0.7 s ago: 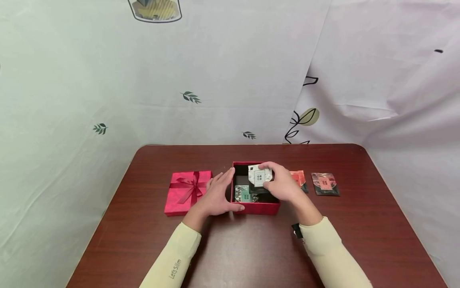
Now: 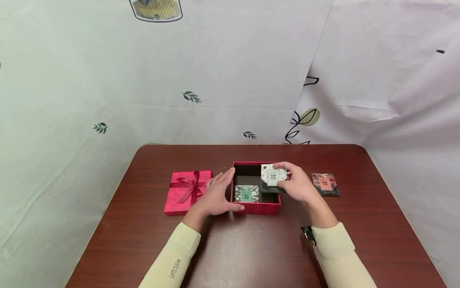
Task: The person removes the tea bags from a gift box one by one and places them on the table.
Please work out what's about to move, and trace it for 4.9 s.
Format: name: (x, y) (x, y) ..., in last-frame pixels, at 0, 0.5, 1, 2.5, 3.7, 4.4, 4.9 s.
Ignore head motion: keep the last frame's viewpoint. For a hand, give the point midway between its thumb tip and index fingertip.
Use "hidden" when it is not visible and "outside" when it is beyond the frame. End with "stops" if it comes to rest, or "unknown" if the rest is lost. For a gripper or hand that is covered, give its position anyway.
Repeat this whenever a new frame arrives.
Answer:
white tea bag packet: (273, 178) (283, 178) (295, 179) (343, 184) (352, 186) stops
right hand: (274, 176) (285, 175) (298, 176) (348, 181) (362, 185) (363, 185) (344, 171)

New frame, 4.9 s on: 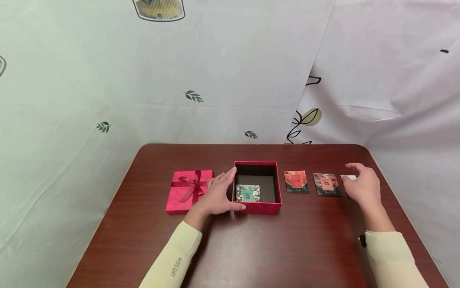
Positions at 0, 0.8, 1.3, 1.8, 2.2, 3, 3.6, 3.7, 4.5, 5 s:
right hand: (346, 171) (311, 163) (291, 166) (266, 175) (253, 184) (245, 192) (245, 192) (245, 192) (242, 190) (244, 185)

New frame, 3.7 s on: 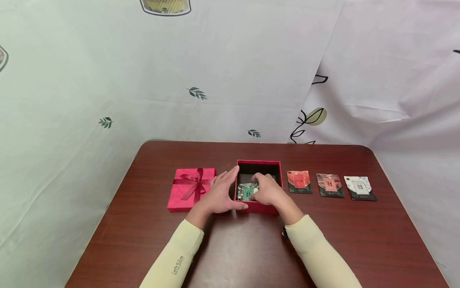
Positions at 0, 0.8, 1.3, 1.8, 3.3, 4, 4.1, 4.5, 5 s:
teal patterned tea bag packet: (248, 193) (246, 190) (248, 187) (253, 182) (291, 192) (304, 208) (304, 210) (306, 214) (306, 216)
right hand: (247, 191) (244, 189) (246, 184) (253, 177) (297, 187) (309, 202) (309, 205) (310, 212) (310, 217)

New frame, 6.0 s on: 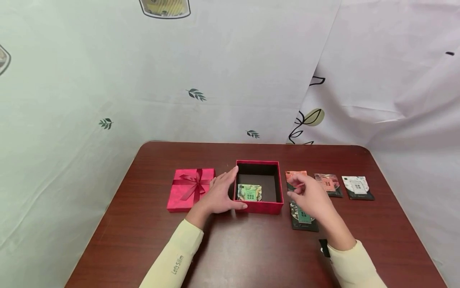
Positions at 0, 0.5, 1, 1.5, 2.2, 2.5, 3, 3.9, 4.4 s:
green and yellow tea bag packet: (249, 194) (249, 194) (249, 194) (249, 194) (247, 193) (246, 192) (246, 189) (255, 179) (268, 179)
right hand: (287, 190) (257, 186) (251, 188) (251, 191) (248, 191) (246, 191) (243, 190) (254, 178) (269, 179)

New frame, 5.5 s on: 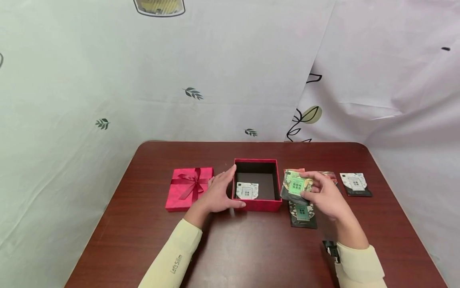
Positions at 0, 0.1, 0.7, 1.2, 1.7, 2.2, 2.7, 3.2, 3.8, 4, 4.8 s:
green and yellow tea bag packet: (296, 186) (301, 188) (320, 198) (333, 207) (336, 211) (334, 212) (332, 215) stops
right hand: (300, 186) (304, 187) (323, 196) (336, 205) (338, 211) (338, 211) (330, 197) (306, 185) (266, 182) (258, 183) (247, 187)

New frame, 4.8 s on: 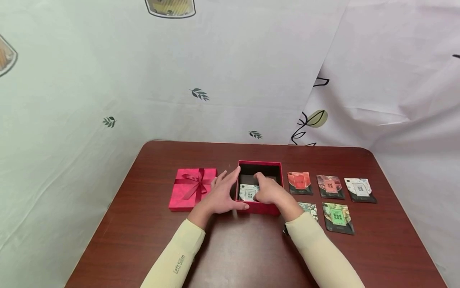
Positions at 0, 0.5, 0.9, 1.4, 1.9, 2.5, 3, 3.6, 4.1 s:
white tea bag packet: (249, 194) (248, 194) (248, 192) (249, 188) (262, 184) (288, 185) (320, 193) (356, 209) (370, 218)
right hand: (251, 189) (248, 189) (245, 195) (248, 189) (264, 182) (293, 184) (326, 191) (365, 207) (381, 216)

